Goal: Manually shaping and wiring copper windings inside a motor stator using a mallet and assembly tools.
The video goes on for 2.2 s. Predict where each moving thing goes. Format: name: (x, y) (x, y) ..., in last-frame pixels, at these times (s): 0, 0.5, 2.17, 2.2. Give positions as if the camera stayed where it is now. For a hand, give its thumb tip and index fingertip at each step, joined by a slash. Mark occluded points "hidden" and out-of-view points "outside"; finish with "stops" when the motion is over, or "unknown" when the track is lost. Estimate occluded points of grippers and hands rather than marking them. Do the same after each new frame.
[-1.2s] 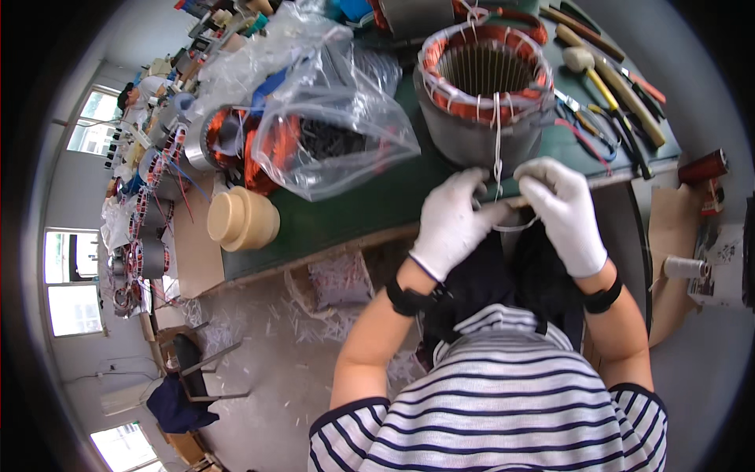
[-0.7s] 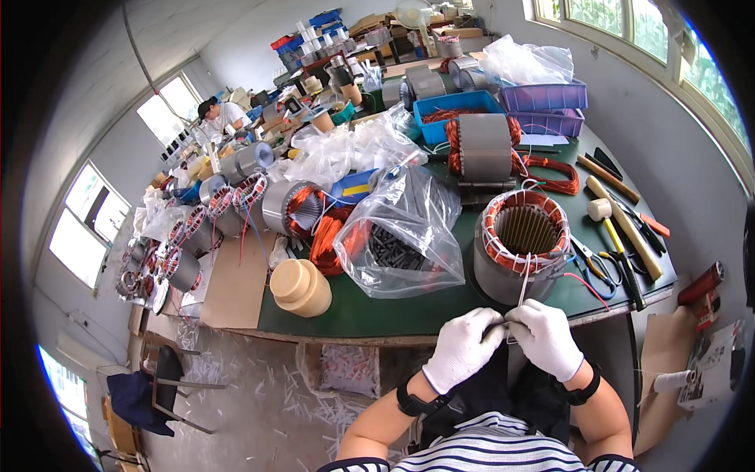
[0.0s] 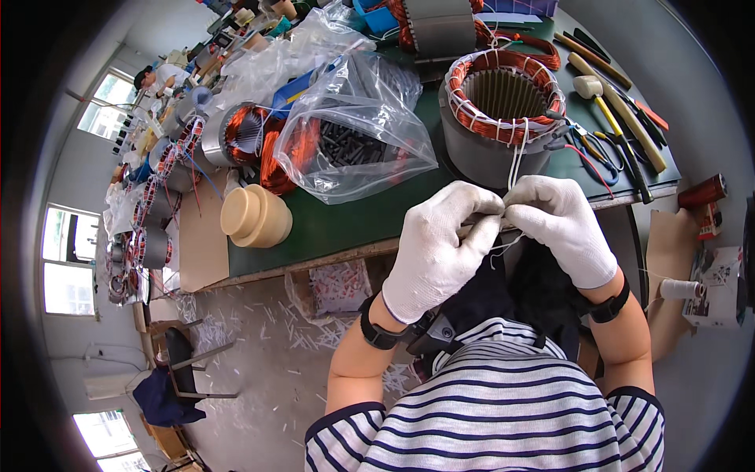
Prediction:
white binding cord: (511, 185) (511, 179) (531, 174) (532, 174)
left hand: (490, 220)/(495, 208) (496, 207)/(506, 201) (510, 219)/(506, 188) (512, 224)/(507, 187)
right hand: (509, 209)/(501, 211) (511, 195)/(503, 200) (528, 190)/(525, 186) (529, 189)/(526, 184)

